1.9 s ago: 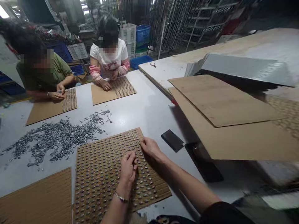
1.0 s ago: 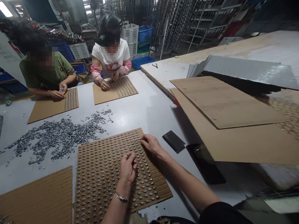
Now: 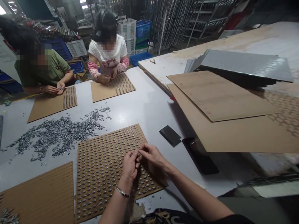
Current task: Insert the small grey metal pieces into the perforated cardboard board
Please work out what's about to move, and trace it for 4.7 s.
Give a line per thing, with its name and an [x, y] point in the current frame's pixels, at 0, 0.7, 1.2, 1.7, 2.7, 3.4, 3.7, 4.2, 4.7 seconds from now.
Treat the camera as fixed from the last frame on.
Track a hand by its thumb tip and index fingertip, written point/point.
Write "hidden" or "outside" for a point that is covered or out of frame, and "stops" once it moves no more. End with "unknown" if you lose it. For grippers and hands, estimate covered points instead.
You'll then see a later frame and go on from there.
handful of small grey metal pieces: [136, 160] [133, 156] [136, 160] [139, 164] [132, 160] [135, 161] [133, 158] [138, 168] [132, 166]
right hand: [140, 150]/[141, 152] [142, 140]/[142, 143] [141, 159]/[138, 160] [143, 154]/[143, 156] [144, 143]/[143, 142] [145, 149]/[146, 152] [142, 155]/[143, 158] [143, 161]/[139, 160] [146, 146]/[142, 145]

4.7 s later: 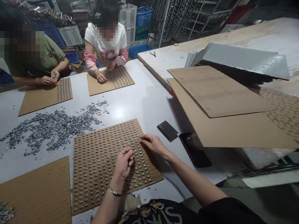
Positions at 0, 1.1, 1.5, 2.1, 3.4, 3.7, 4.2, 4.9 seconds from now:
handful of small grey metal pieces: [128, 161] [136, 161] [135, 164] [132, 163] [133, 161] [132, 164] [135, 167] [135, 167]
left hand: [134, 151]/[132, 150] [139, 152]/[139, 156] [139, 156]/[138, 160] [134, 152]/[135, 156] [136, 155]/[135, 157] [136, 155]/[135, 159] [139, 159]/[137, 159] [138, 157]/[138, 157]
right hand: [143, 141]/[139, 140] [142, 154]/[141, 155] [145, 156]/[142, 155] [143, 143]/[143, 145] [144, 145]/[143, 144] [145, 145]/[143, 143] [142, 158]/[141, 159] [148, 149]/[147, 151]

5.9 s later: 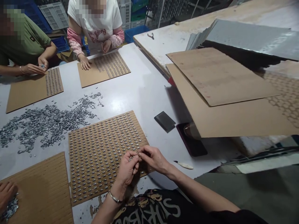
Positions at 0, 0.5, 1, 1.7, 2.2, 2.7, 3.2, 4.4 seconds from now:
handful of small grey metal pieces: [133, 163] [129, 162] [129, 162] [133, 161] [131, 164] [141, 176] [140, 178] [136, 173]
left hand: [138, 155]/[136, 156] [133, 150]/[134, 151] [132, 151]/[132, 153] [141, 156]/[137, 157] [134, 153]/[134, 156] [137, 159]/[142, 161] [146, 167]/[144, 169] [141, 164]/[141, 163]
right hand: [139, 154]/[139, 156] [144, 142]/[142, 144] [143, 142]/[143, 142] [142, 155]/[144, 159] [145, 145]/[146, 149] [142, 171]/[139, 172] [147, 166]/[146, 167] [145, 144]/[146, 146]

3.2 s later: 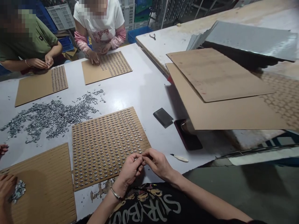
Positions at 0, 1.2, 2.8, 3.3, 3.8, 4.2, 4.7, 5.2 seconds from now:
handful of small grey metal pieces: [137, 167] [134, 163] hidden hidden hidden [127, 177] [128, 166] [129, 168]
right hand: [144, 156]/[143, 157] [143, 138]/[145, 140] unknown

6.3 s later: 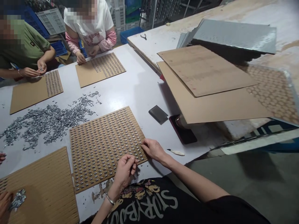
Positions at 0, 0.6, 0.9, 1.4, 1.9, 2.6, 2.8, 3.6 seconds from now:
handful of small grey metal pieces: [131, 167] [136, 168] [138, 171] [139, 172] [135, 171] stops
left hand: [134, 156]/[134, 160] [134, 158]/[137, 161] [137, 160]/[139, 165] [142, 163]/[140, 168] [139, 161]/[137, 165] [137, 160]/[136, 164] stops
right hand: [143, 145]/[141, 147] [139, 164]/[134, 161] [140, 166]/[139, 167] [143, 162]/[143, 163] [145, 157]/[144, 154] [145, 147]/[143, 147] [145, 147]/[145, 147] [146, 150]/[147, 153]

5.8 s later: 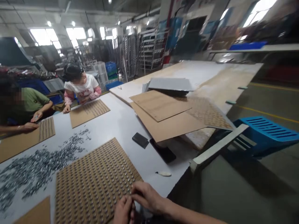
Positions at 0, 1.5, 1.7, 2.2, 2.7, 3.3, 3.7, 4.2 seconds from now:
handful of small grey metal pieces: hidden [123, 191] [117, 173] [111, 163] [111, 160] [114, 157] [112, 160] [108, 162]
left hand: [134, 194]/[135, 206] [123, 176]/[124, 182] [116, 162]/[118, 168] [111, 153]/[111, 157] [111, 151]/[111, 152] [114, 150]/[114, 151] [114, 152]/[112, 153] [111, 155]/[109, 154]
right hand: [134, 198]/[134, 199] [126, 177]/[127, 180] [119, 164]/[121, 167] [118, 140]/[118, 142] [118, 139]/[118, 138] [114, 149]/[116, 152] [119, 143]/[120, 144] [119, 142]/[119, 144]

